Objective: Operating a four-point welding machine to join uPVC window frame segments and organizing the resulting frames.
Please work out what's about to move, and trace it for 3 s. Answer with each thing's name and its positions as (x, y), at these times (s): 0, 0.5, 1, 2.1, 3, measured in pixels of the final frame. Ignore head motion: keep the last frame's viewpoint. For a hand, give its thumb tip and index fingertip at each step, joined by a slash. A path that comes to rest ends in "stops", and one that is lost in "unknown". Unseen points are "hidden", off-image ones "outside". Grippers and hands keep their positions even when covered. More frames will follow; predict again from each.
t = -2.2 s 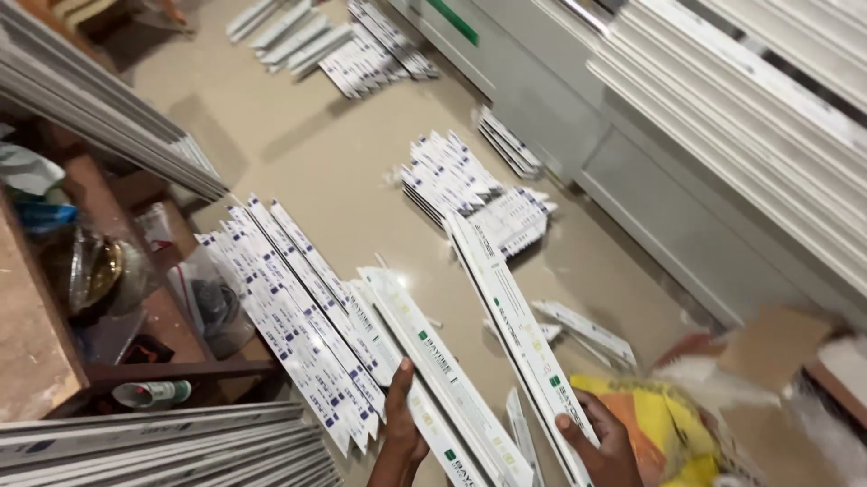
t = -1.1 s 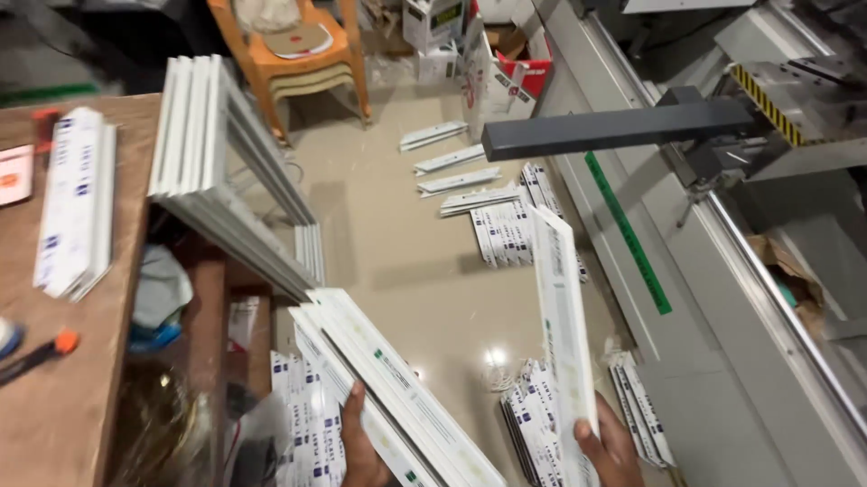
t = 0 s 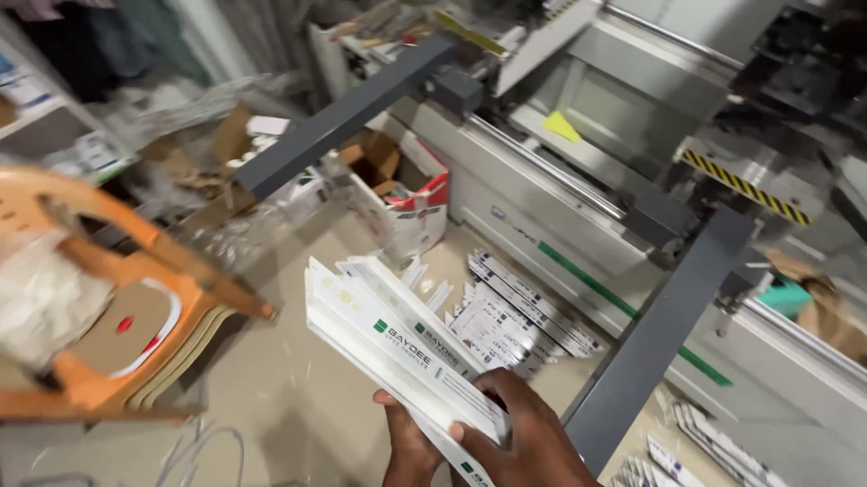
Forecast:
white mitred uPVC profile with slot: (406, 363) (467, 266) hidden (622, 277) (595, 265)
white mitred uPVC profile: (420, 325) (422, 292) hidden (574, 284) (560, 280)
small metal locking lever: (725, 321) (725, 321) (725, 321) (760, 339) (768, 310)
left hand: (381, 396)/(430, 358) (425, 283)/(475, 277) unknown
right hand: (458, 432)/(474, 394) (471, 330)/(495, 307) (751, 354)/(747, 357) (755, 338)/(774, 356) (627, 349)/(625, 322)

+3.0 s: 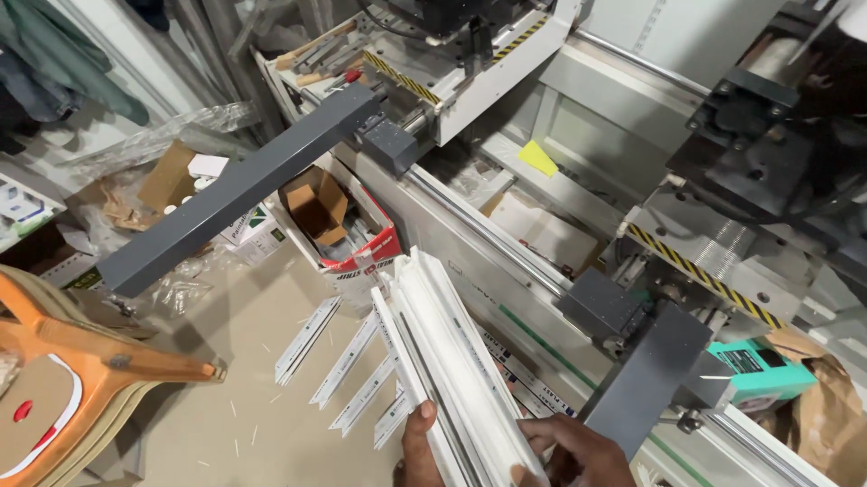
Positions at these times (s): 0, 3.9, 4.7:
white mitred uPVC profile with slot: (467, 372) (336, 289) (325, 292)
white mitred uPVC profile: (423, 392) (313, 323) (302, 324)
left hand: (425, 402)/(484, 363) (283, 302)/(318, 272) (275, 303)/(305, 267)
right hand: (516, 459)/(524, 418) (656, 68)/outside (701, 93)/outside

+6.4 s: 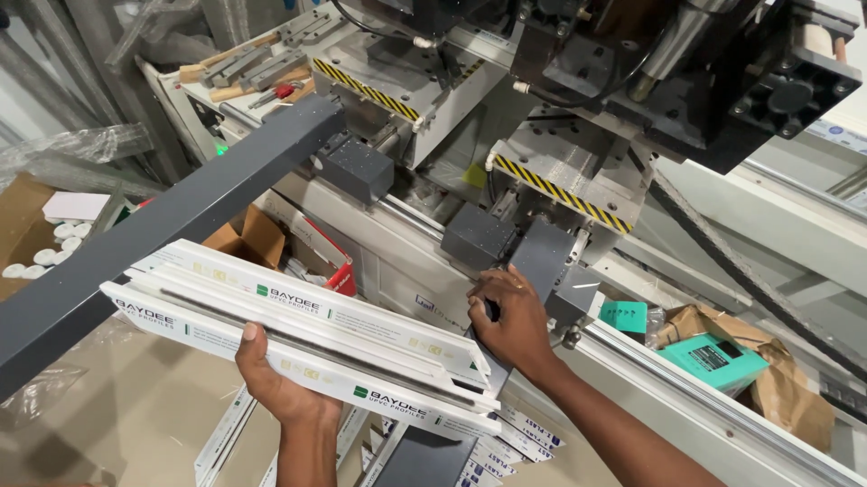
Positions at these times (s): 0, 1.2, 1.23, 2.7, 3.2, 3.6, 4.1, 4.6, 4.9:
white mitred uPVC profile with slot: (325, 308) (316, 300) (316, 300) (314, 289) (319, 287) (315, 285) (329, 281) (333, 282) (335, 286)
white mitred uPVC profile: (295, 360) (284, 348) (284, 348) (278, 339) (285, 336) (278, 333) (290, 335) (296, 332) (299, 337)
small metal locking lever: (568, 340) (568, 340) (568, 340) (568, 340) (568, 340) hidden hidden hidden (556, 325)
left hand: (256, 328)/(281, 279) (243, 316)/(273, 272) (243, 316)/(273, 272) (241, 308)/(280, 263) (243, 304)/(287, 258) (240, 302)/(291, 255) (254, 295)/(286, 249) (257, 292)/(294, 246) (259, 300)/(297, 249)
right hand: (476, 301)/(475, 302) (471, 294)/(467, 296) (470, 294)/(467, 296) (461, 289)/(460, 292) (462, 286)/(461, 289) (492, 281)/(490, 274) (521, 318)/(514, 321) (555, 308)/(560, 309) (566, 323)/(578, 320)

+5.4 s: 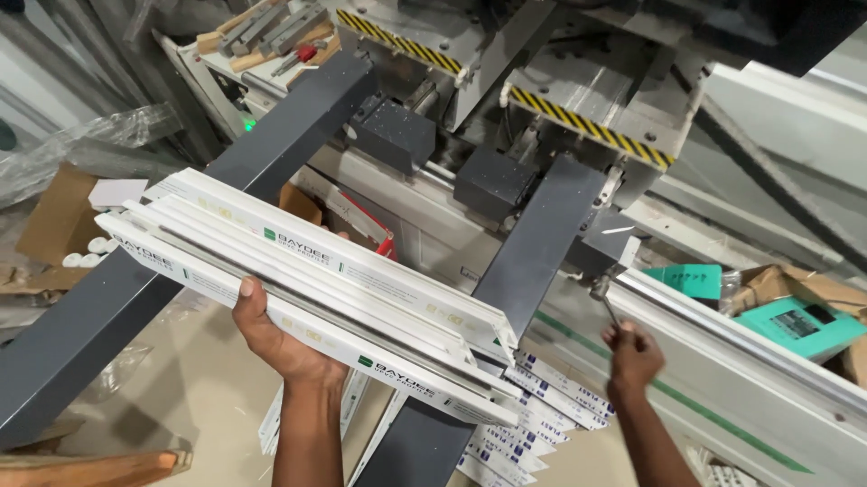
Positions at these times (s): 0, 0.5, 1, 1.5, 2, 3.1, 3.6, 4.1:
white mitred uPVC profile with slot: (339, 264) (344, 259) (343, 264) (353, 264) (348, 266) (291, 309) (170, 211) (181, 147)
white mitred uPVC profile: (301, 321) (307, 322) (300, 318) (309, 326) (323, 328) (120, 381) outside (4, 256)
small metal locking lever: (610, 310) (603, 287) (635, 300) (617, 302) (586, 298) (586, 298) (586, 298) hidden
left hand: (250, 282)/(290, 226) (258, 279)/(296, 222) (253, 281)/(287, 221) (261, 287)/(289, 234) (265, 284)/(303, 239) (41, 375)/(162, 351) outside/(17, 349) outside/(44, 332)
right hand: (625, 322)/(621, 322) (585, 267)/(568, 271) (667, 299)/(660, 311) (630, 312)/(610, 318) (583, 353)/(596, 350) (253, 325)/(297, 294) (142, 220)/(181, 188) (80, 203)/(151, 168)

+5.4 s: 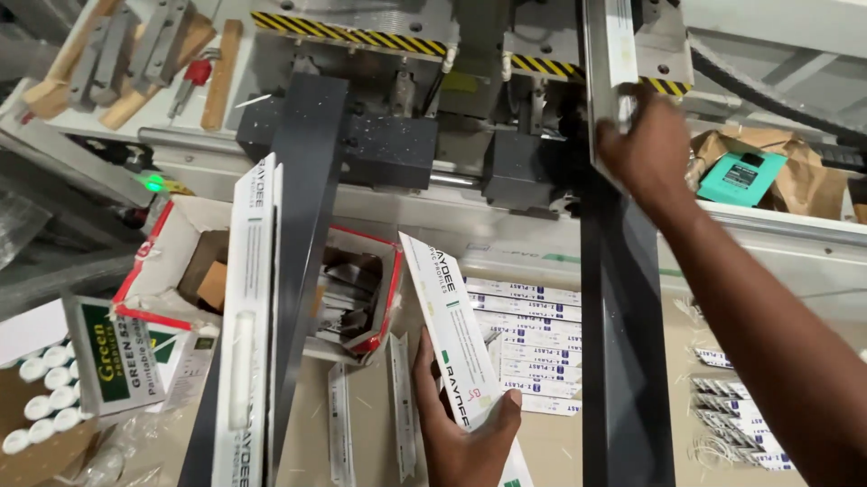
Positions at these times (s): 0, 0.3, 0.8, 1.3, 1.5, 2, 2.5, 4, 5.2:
white mitred uPVC profile: (461, 354) (466, 330) (456, 328) (366, 326) (409, 161) (386, 40) (324, 5) (307, 28) (317, 47)
white mitred uPVC profile: (611, 68) (611, 71) (626, 57) (626, 57) (626, 57) (626, 57) (626, 57) hidden (605, 82)
left hand: (512, 395)/(427, 326) (514, 376)/(440, 308) (434, 366)/(489, 350) (353, 314)/(407, 306) (285, 312)/(323, 298) (393, 187)/(342, 119) (348, 102)/(301, 42) (307, 86)/(297, 76) (311, 79)/(290, 72)
right hand: (602, 131)/(628, 100) (603, 123)/(619, 92) (565, 131)/(604, 53) (537, 285)/(505, 218) (524, 246)/(524, 177) (378, 64)/(411, 51) (321, 17)/(333, 42) outside (609, 137)/(628, 133)

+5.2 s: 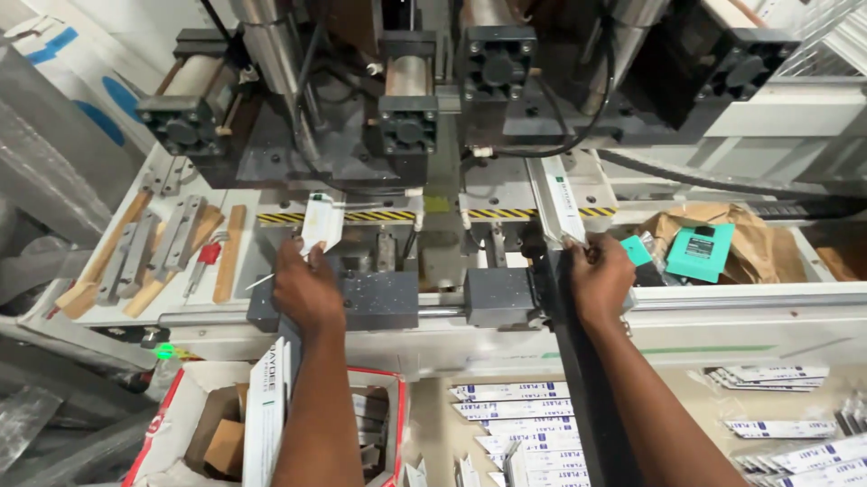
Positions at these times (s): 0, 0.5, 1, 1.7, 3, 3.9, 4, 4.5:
white mitred uPVC profile: (320, 223) (325, 226) (335, 235) stops
white mitred uPVC profile: (557, 200) (558, 202) (559, 196) (565, 203) (569, 228) (575, 232) (575, 238) (559, 226)
left hand: (317, 246)/(299, 244) (319, 250)/(299, 244) (470, 226)/(493, 166) (632, 11)/outside (664, 48)/outside (696, 18)/outside (699, 26)/outside (431, 379)/(411, 314)
right hand: (574, 243)/(589, 236) (575, 248)/(591, 243) (580, 247)/(592, 244) (583, 250)/(597, 243) (579, 257)/(597, 238) (575, 257)/(594, 237) (574, 257)/(591, 239) (563, 271)/(592, 242)

